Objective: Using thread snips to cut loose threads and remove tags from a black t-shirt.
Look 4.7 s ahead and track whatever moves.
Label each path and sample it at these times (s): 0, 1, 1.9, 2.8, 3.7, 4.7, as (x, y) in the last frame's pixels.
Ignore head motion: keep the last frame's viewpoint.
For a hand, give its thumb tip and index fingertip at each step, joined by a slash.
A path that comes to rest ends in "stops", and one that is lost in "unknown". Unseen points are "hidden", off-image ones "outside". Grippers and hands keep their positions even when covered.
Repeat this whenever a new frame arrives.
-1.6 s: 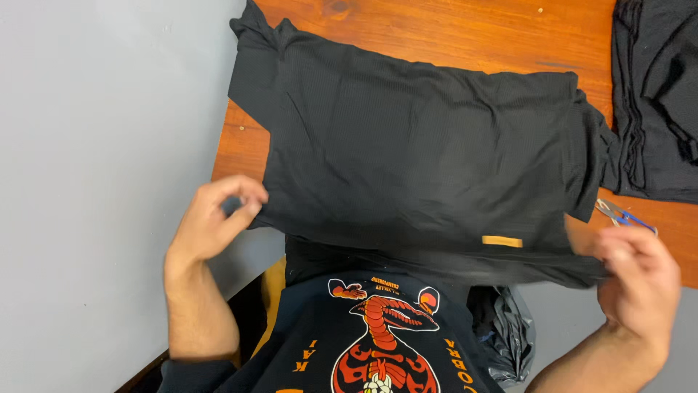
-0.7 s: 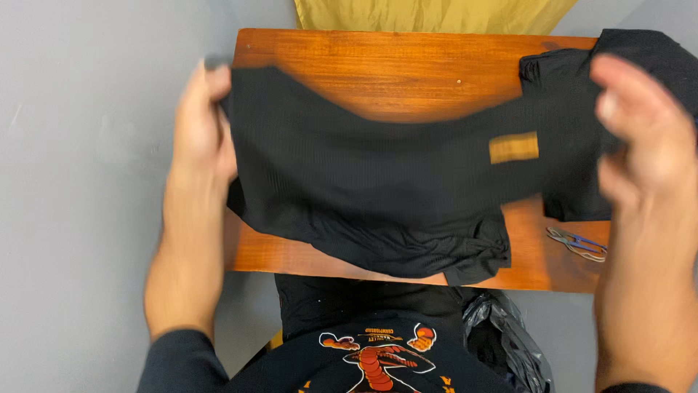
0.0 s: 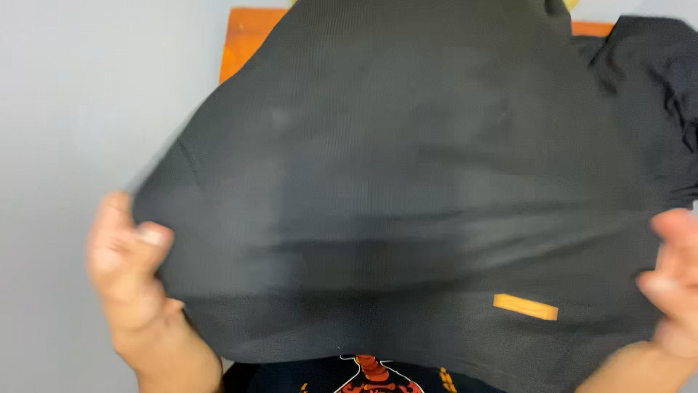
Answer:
black V-neck t-shirt: (398, 186) (369, 206) (370, 216) (355, 203) (371, 209) (399, 219)
left hand: (160, 250)/(148, 226) (241, 214)/(223, 200) (220, 180)/(212, 176) (220, 172)/(227, 152) (339, 280)/(326, 249) (399, 247)/(397, 199)

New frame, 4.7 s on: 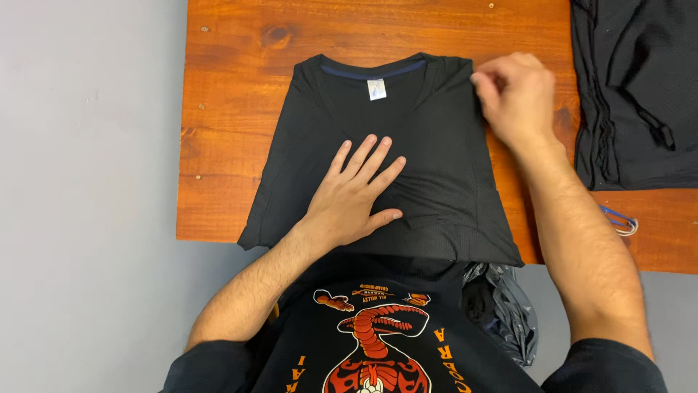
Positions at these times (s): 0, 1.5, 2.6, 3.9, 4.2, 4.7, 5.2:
black V-neck t-shirt: (404, 186) (394, 211) (368, 225) (366, 227) (368, 227) (370, 228) (363, 221)
blue-handled thread snips: (618, 218) (523, 185) (450, 165) (431, 163) (433, 163) (460, 172) hidden
left hand: (402, 218)/(405, 164) (407, 156)/(408, 139) (415, 170)/(417, 147) (421, 169)/(419, 146) (423, 170)/(422, 148) (399, 163)/(399, 150) (355, 117)/(355, 113)
right hand: (482, 77)/(484, 80) (500, 185)/(520, 167) (412, 175)/(424, 160) (421, 166)/(421, 156) (423, 165)/(422, 159) (431, 174)/(433, 162) (405, 201)/(422, 174)

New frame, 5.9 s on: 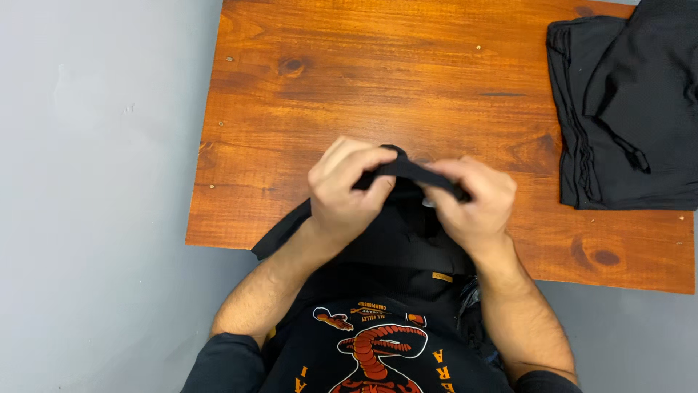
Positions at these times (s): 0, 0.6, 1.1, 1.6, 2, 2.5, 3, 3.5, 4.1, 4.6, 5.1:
black V-neck t-shirt: (393, 229) (395, 229) (395, 234) (395, 235) (398, 217) (402, 220) (393, 232) (395, 231) (397, 244) (405, 240) (400, 245)
blue-handled thread snips: hidden hidden hidden hidden hidden (489, 214) (498, 206) (510, 197) (472, 200) hidden hidden
left hand: (396, 165)/(397, 159) (380, 159)/(397, 165) (390, 181)/(378, 200) (383, 166)/(379, 197) (317, 128)/(304, 118) (315, 140)/(317, 126) (282, 148)/(292, 151) (284, 161)/(283, 174) (436, 207)/(450, 184) (413, 171)/(415, 180) (417, 198)/(424, 171)
right hand: (420, 176)/(427, 168) (463, 154)/(456, 177) (428, 178)/(431, 182) (434, 187)/(440, 194) (495, 166)/(490, 157) (493, 162)/(484, 151) (464, 196)/(469, 192) (522, 165)/(502, 187) (440, 199)/(445, 216) (440, 193)/(432, 188) (451, 200)/(441, 207)

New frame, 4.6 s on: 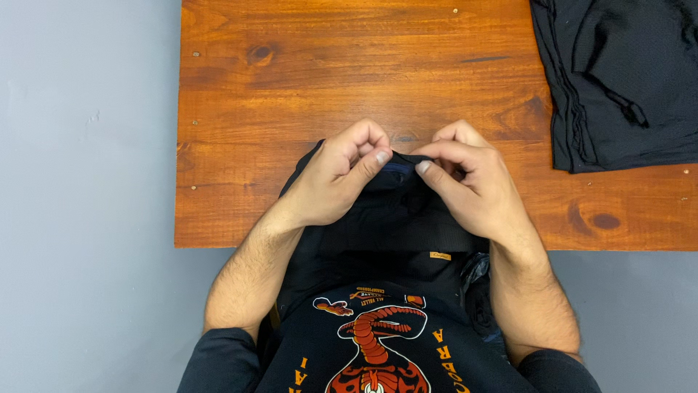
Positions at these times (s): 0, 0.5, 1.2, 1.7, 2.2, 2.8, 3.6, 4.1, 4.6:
black V-neck t-shirt: (387, 224) (382, 230) (383, 235) (381, 239) (376, 245) (375, 247) (443, 281) (470, 323) (511, 327)
blue-handled thread snips: hidden hidden (453, 172) (440, 184) (426, 199) (422, 200) (559, 340) (525, 320) hidden
left hand: (387, 153)/(390, 162) (393, 180)/(399, 151) (412, 195)/(419, 181) (407, 197)/(408, 192) (411, 206)/(407, 201) (412, 206)/(408, 203) (419, 221)/(431, 179) (288, 199)/(247, 178) (374, 332)/(371, 307)
right hand: (420, 173)/(412, 168) (432, 179)/(423, 187) (415, 176)/(420, 166) (447, 178)/(427, 149) (427, 218)/(420, 204) (431, 211)/(423, 215) (492, 363)/(489, 352) outside unknown

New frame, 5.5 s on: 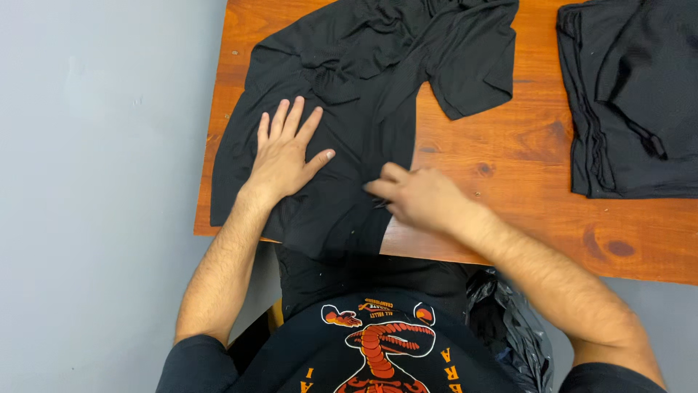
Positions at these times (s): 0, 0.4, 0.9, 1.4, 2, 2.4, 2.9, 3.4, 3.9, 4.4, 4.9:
black V-neck t-shirt: (349, 115) (356, 129) (357, 126) (363, 139) (416, 188) (421, 155) (410, 163) (406, 166) (399, 166) (404, 166) (399, 160)
blue-handled thread snips: hidden (524, 136) hidden hidden hidden hidden hidden (536, 206) (534, 204) (536, 205) (540, 199)
left hand: (333, 158)/(321, 117) (333, 160)/(313, 120) (264, 225)/(230, 190) (236, 256)/(244, 239) (164, 71)/(132, 60) (288, 117)/(263, 91) (284, 163)/(269, 175) (330, 61)/(315, 53) (180, 92)/(183, 102) (276, 128)/(273, 134) (204, 114)/(210, 119)
right hand: (393, 211)/(371, 192) (506, 145)/(500, 137) (462, 209)/(449, 183) (484, 231)/(490, 226) (667, 91)/(680, 87) (539, 132)/(557, 112) (517, 205)/(528, 205) (523, 197)/(535, 206) (523, 197)/(532, 208) (524, 196)/(534, 205) (521, 191)/(532, 198)

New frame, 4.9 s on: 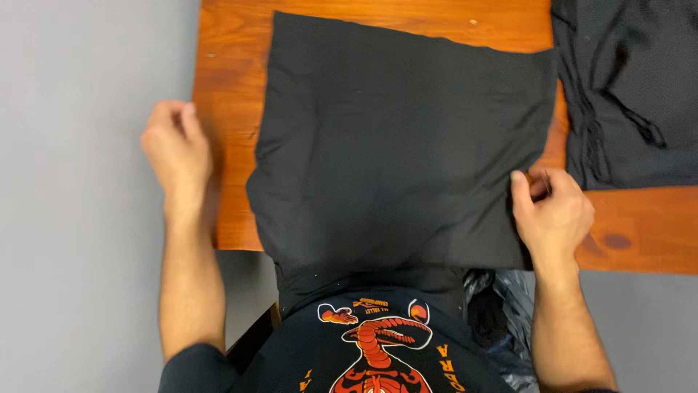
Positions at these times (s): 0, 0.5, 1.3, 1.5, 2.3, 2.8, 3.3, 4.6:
black V-neck t-shirt: (393, 153) (409, 176) (413, 124) (409, 128) (401, 138) (402, 163) (395, 118) (379, 125)
blue-handled thread snips: (539, 189) hidden hidden hidden hidden hidden (598, 127) hidden
left hand: (190, 115)/(197, 120) (210, 155)/(208, 167) (289, 166)/(281, 163) (255, 144)/(259, 153) (320, 224)/(316, 200) (253, 205)/(256, 220) (304, 132)/(299, 118) (308, 239)/(306, 236)
right hand: (519, 181)/(531, 189) (607, 151)/(620, 151) (526, 189)/(548, 177) (546, 194)/(551, 198) (494, 228)/(500, 202) (565, 233)/(560, 226) (560, 105)/(558, 101) (542, 101)/(532, 97)

